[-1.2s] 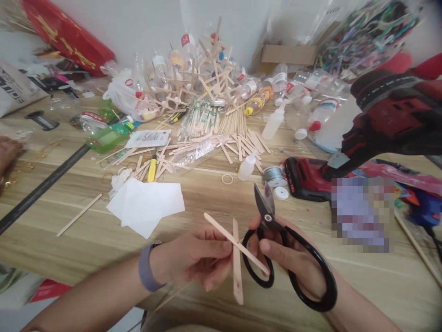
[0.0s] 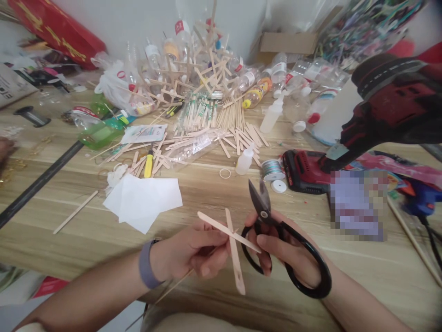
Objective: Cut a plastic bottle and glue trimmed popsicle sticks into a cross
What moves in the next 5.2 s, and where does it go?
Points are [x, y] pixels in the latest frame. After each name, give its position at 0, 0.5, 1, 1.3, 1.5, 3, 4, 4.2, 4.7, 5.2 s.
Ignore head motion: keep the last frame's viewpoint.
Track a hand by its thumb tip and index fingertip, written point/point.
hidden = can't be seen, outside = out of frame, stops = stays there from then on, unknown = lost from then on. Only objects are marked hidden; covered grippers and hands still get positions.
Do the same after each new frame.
black scissors: [268, 221] [257, 243] [251, 244] [251, 245] [250, 246] [251, 253] [252, 252] [252, 249] [278, 240] [261, 251]
popsicle stick cross on a skewer: [231, 234] [228, 232] [229, 239] [230, 242] [230, 242] [235, 248] [234, 250] [233, 244] [225, 226] [229, 228]
left hand: [234, 232]/[224, 259] [228, 230]/[214, 259] [231, 241]/[215, 261] [233, 242]/[219, 257] [234, 245]/[218, 257] [237, 250]/[233, 265] [237, 250]/[230, 264] [235, 243]/[222, 260] [224, 226]/[219, 249] [229, 229]/[230, 242]
right hand: [253, 237]/[246, 229] [253, 245]/[239, 236] [254, 253]/[237, 239] [250, 254]/[235, 239] [250, 255]/[235, 241] [249, 246]/[241, 247] [248, 245]/[244, 250] [247, 248]/[239, 241] [265, 229]/[257, 228] [255, 247]/[247, 246]

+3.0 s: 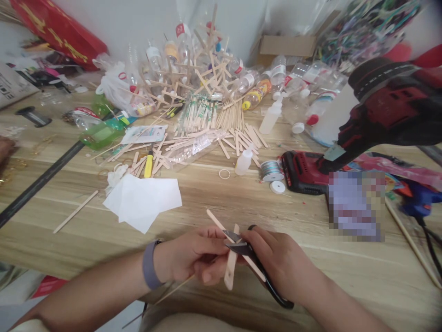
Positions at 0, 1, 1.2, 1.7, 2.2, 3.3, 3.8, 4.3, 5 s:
black scissors: [250, 253] [251, 252] [250, 248] [276, 239] [259, 250] [254, 256] [255, 257] [254, 254] [280, 237]
popsicle stick cross on a skewer: [233, 247] [233, 249] [231, 244] [224, 226] [228, 227] [231, 234] [233, 239] [233, 237] [226, 228]
left hand: [236, 249]/[232, 264] [236, 249]/[229, 263] [234, 242]/[221, 259] [223, 225]/[218, 248] [228, 229]/[229, 241] [238, 234]/[235, 247] [239, 235]/[237, 251] [239, 234]/[238, 252] [227, 228]/[221, 257]
right hand: [248, 246]/[240, 247] [247, 245]/[243, 249] [246, 247]/[238, 241] [263, 229]/[256, 228] [254, 247]/[246, 246] [250, 266]/[238, 247] [245, 255]/[242, 255] [247, 257]/[243, 258] [255, 233]/[253, 229]

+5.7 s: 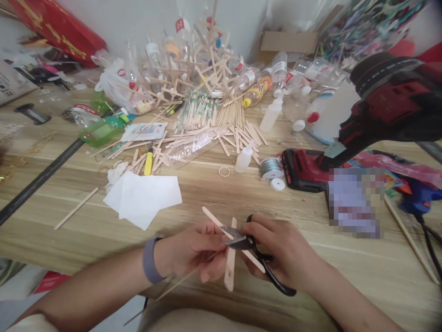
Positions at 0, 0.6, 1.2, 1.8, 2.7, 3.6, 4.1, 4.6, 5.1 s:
black scissors: [253, 246] [252, 251] [259, 253] [270, 243] [254, 252] [253, 253] [264, 243] [267, 198] [268, 197]
left hand: [228, 235]/[219, 266] [230, 240]/[221, 267] [229, 238]/[222, 265] [227, 236]/[221, 261] [232, 241]/[222, 275] [233, 242]/[225, 274] [230, 234]/[223, 261] [231, 231]/[228, 255] [238, 236]/[235, 257]
right hand: [249, 251]/[240, 243] [244, 252]/[240, 249] [251, 240]/[249, 250] [259, 233]/[252, 234] [245, 244]/[242, 247] [247, 249]/[247, 253] [252, 227]/[254, 235] [269, 201]/[265, 191] [242, 247]/[229, 227]

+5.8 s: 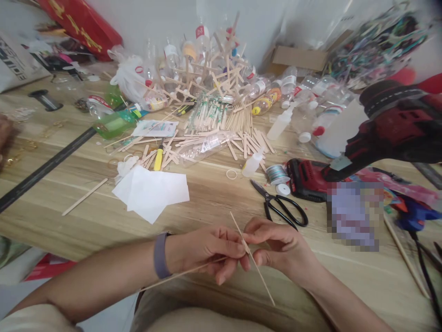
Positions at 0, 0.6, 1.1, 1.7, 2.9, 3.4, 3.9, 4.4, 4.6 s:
popsicle stick cross on a skewer: [245, 246] [246, 240] [247, 247] [246, 245] [245, 235] stops
left hand: [253, 248]/[246, 270] [253, 242]/[247, 265] [254, 250]/[244, 269] [250, 250]/[242, 266] [251, 232]/[248, 257] [251, 234]/[246, 259] [249, 229]/[248, 252] [251, 233]/[248, 255] [250, 233]/[247, 254]
right hand: [252, 263]/[250, 241] [257, 257]/[249, 235] [252, 266]/[248, 240] [256, 262]/[248, 237] [259, 255]/[245, 229] [250, 252]/[241, 233] [250, 246]/[238, 229] [247, 251]/[246, 233] [247, 252]/[246, 234]

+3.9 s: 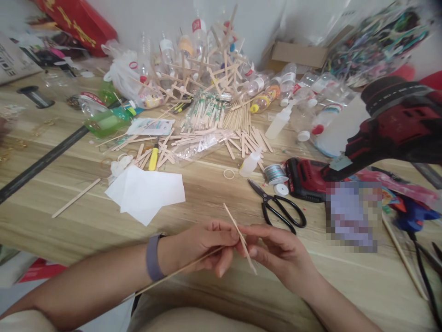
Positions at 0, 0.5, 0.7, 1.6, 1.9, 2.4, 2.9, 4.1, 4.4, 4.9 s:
popsicle stick cross on a skewer: [241, 239] [240, 242] [240, 242] [241, 239] [244, 244] [245, 247] [244, 245] [244, 228] [259, 218] [263, 207]
left hand: [245, 233]/[244, 256] [246, 237]/[244, 259] [246, 237]/[243, 259] [246, 234]/[241, 257] [249, 240]/[243, 265] [251, 243]/[243, 268] [248, 241]/[241, 266] [239, 232]/[246, 244] [243, 234]/[256, 251] [230, 208]/[232, 209]
right hand: [245, 251]/[233, 232] [243, 256]/[242, 237] [243, 256]/[241, 238] [250, 246]/[235, 236] [246, 242]/[241, 240] [244, 243]/[242, 245] [244, 244]/[239, 242] [243, 241]/[244, 232] [264, 221]/[259, 223] [266, 203]/[260, 215]

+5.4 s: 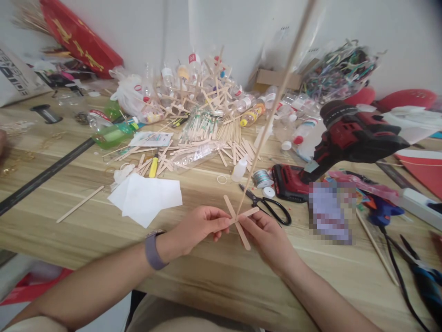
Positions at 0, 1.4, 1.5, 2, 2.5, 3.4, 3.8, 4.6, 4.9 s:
popsicle stick cross on a skewer: [236, 219] [200, 173] [200, 174] [178, 169] [162, 159] [164, 160] [210, 188] [216, 174] [214, 179]
white bottle cap with a hole: [269, 192] [269, 191] [269, 191] [238, 214] [235, 229] [233, 236] [231, 235] [213, 187] [217, 171]
left hand: [235, 221]/[232, 228] [203, 181]/[208, 181] [203, 180]/[207, 179] [182, 164]/[184, 157] [165, 154]/[162, 146] [171, 158]/[168, 148] [213, 188]/[219, 192] [216, 210]/[221, 202] [206, 228]/[213, 222]
right hand: [237, 215]/[236, 223] [266, 194]/[273, 197] [265, 192]/[273, 198] [241, 220]/[235, 211] [238, 236]/[229, 230] [235, 243]/[228, 236] [227, 241]/[225, 233] [209, 186]/[212, 187] [215, 167]/[217, 183]

